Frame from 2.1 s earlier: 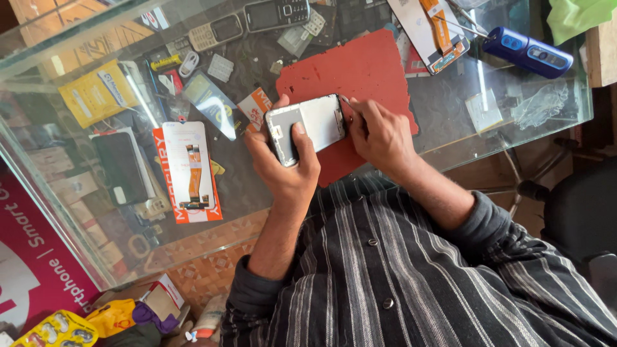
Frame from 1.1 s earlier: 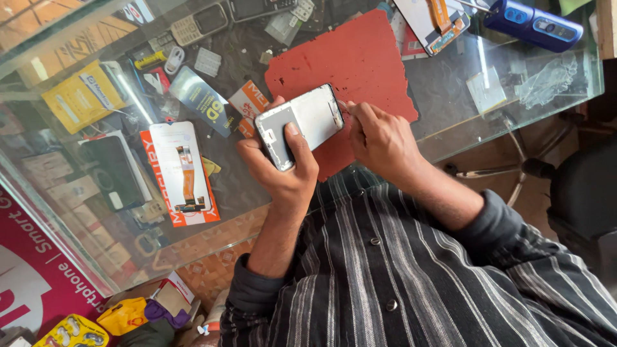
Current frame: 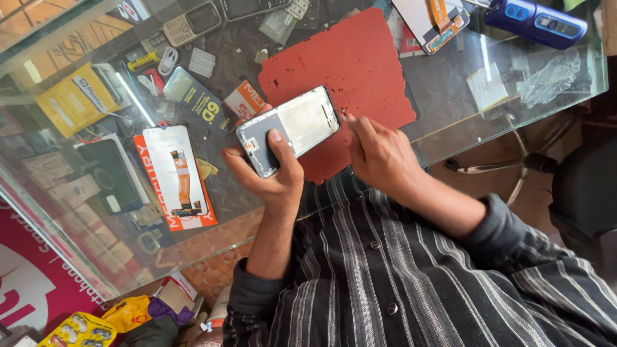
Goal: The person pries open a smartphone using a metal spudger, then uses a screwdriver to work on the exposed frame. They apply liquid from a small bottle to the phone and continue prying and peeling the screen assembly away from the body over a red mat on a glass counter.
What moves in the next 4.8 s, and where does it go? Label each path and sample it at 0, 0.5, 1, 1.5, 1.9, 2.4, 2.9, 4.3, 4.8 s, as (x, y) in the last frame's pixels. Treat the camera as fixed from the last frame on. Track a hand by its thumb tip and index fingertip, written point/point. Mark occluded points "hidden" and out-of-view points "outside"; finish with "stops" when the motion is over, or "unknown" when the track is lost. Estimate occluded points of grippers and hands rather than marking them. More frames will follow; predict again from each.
metal tweezers: (351, 127) (360, 126) (353, 122) (344, 109) (339, 100) (342, 113) (350, 131) (335, 93) (334, 93)
left hand: (273, 129)/(256, 137) (273, 132)/(255, 141) (273, 130)/(255, 141) (271, 129)/(253, 132) (269, 127)/(250, 129) (270, 130)/(250, 134) (270, 131)/(251, 137) (264, 122)/(248, 123) (264, 122)/(248, 125)
right hand: (352, 133)/(348, 120) (360, 127)/(358, 119) (356, 126)/(354, 118) (353, 122)/(346, 103) (352, 119)/(343, 96) (356, 133)/(346, 112) (358, 143)/(350, 122) (344, 104)/(335, 90) (345, 106)/(334, 88)

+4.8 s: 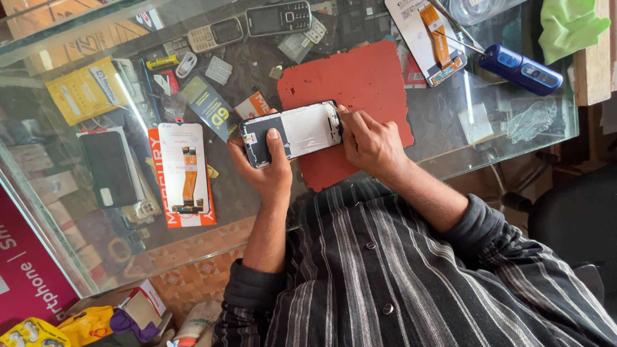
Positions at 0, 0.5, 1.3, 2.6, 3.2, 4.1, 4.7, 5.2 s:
opened smartphone frame: (291, 133) (291, 133) (288, 135) (293, 86) (293, 84) (298, 142) (298, 143) (311, 136)
metal tweezers: (340, 112) (341, 113) (332, 112) (355, 125) (348, 117) (348, 127) (351, 154) (389, 122)
left hand: (273, 130)/(257, 132) (272, 132)/(257, 132) (272, 131)/(256, 130) (279, 60)/(263, 51) (280, 54)/(266, 41) (289, 135)/(272, 144) (288, 136)/(272, 145) (295, 140)/(285, 142)
right hand: (349, 124)/(341, 107) (349, 126)/(340, 106) (345, 123)/(336, 104) (359, 130)/(351, 117) (353, 126)/(347, 115) (353, 136)/(350, 126) (353, 154)/(349, 143) (387, 134)/(385, 123)

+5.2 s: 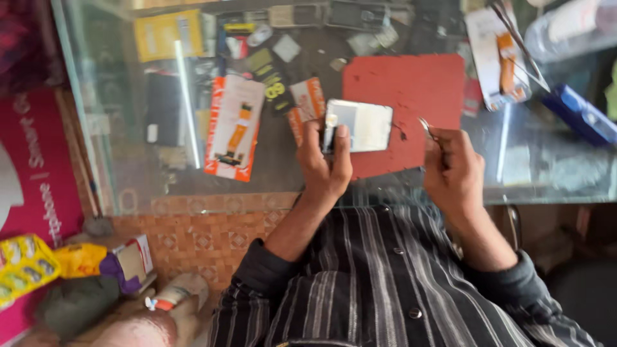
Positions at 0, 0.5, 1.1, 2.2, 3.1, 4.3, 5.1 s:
opened smartphone frame: (358, 126) (364, 99) (364, 113) (365, 121) stops
metal tweezers: (433, 136) (401, 119) (410, 104) (397, 93) (399, 94) (421, 107) (421, 107)
small white squeeze bottle with red cap: hidden outside outside hidden hidden (500, 19) (413, 100)
left hand: (342, 126)/(332, 125) (368, 139)/(348, 129) (367, 131)/(347, 90) (368, 136)/(352, 86) (366, 136)/(350, 78) (362, 137)/(344, 76) (360, 135)/(347, 74)
right hand: (428, 147)/(430, 136) (408, 126)/(406, 116) (397, 107)/(399, 101) (386, 95)/(386, 86) (387, 93)/(387, 89) (474, 16)/outside (401, 117)/(418, 89)

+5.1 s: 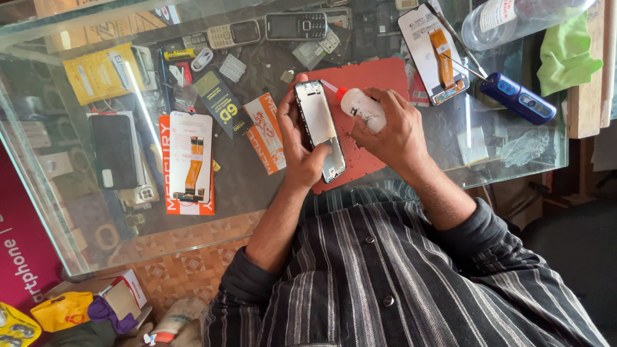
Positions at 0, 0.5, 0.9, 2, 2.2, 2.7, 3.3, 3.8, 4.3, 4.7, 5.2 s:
opened smartphone frame: (319, 130) (319, 129) (319, 129) (314, 131) (308, 134) (322, 146) (322, 148) (330, 156) (330, 159) (326, 149) (314, 136)
small white squeeze bottle with red cap: (362, 108) (367, 128) (391, 182) (393, 193) (395, 193) (390, 180) (396, 187) (402, 166) (405, 162) (436, 99) (388, 8)
left hand: (321, 144)/(296, 88) (322, 145)/(296, 88) (322, 144)/(294, 88) (316, 149)/(292, 89) (305, 151)/(289, 91) (316, 163)/(310, 100) (318, 165)/(312, 100) (323, 175)/(323, 106) (324, 178)/(324, 108) (325, 170)/(311, 112) (321, 158)/(289, 121)
right hand: (357, 121)/(368, 92) (362, 139)/(373, 111) (387, 192)/(395, 166) (389, 205)/(395, 177) (392, 204)/(397, 175) (388, 190)/(393, 162) (391, 195)/(398, 167) (399, 174)/(408, 146) (402, 170)/(410, 142) (424, 116)/(457, 77) (369, 24)/outside

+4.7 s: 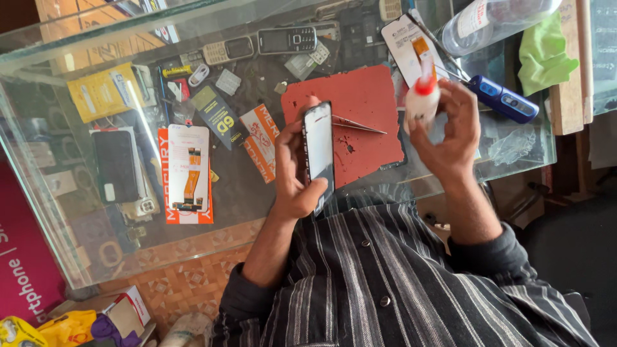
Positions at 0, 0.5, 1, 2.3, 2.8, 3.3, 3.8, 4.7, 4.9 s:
opened smartphone frame: (319, 154) (307, 142) (311, 143) (321, 139) (320, 139) (321, 139) (320, 139) (317, 136) (316, 135)
metal tweezers: (357, 125) (357, 125) (357, 117) (344, 111) (346, 112) (347, 111) (349, 120) (371, 193) (366, 185)
small white squeeze bottle with red cap: (422, 102) (372, 19) (364, 25) stops
left hand: (319, 175)/(302, 119) (315, 163)/(282, 128) (316, 156)/(282, 104) (324, 155)/(296, 94) (322, 153)/(293, 95) (322, 152)/(294, 94) (321, 152)/(293, 95) (319, 145)/(290, 97) (320, 146)/(289, 98)
right hand: (413, 120)/(443, 81) (356, 35)/outside (359, 125)/(362, 114) (340, 112)/(341, 104) (341, 115)/(343, 109) (342, 115)/(343, 107) (343, 121)/(347, 120) (366, 196)/(365, 189) (361, 192)/(364, 189)

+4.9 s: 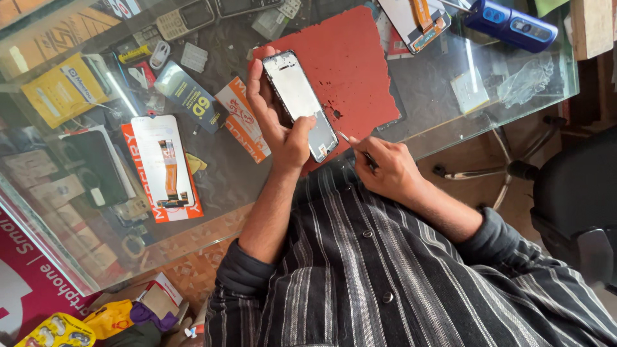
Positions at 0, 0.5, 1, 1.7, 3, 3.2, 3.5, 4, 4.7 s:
metal tweezers: (362, 152) (367, 157) (363, 154) (357, 151) (335, 115) (333, 110) (330, 105) (320, 88) (315, 76)
right hand: (359, 159)/(361, 156) (368, 162)/(362, 143) (365, 161)/(353, 144) (354, 149)/(345, 130) (345, 133)/(335, 112) (344, 125)/(334, 107) (340, 124)/(331, 102) (332, 109)/(323, 87) (326, 97)/(317, 77)

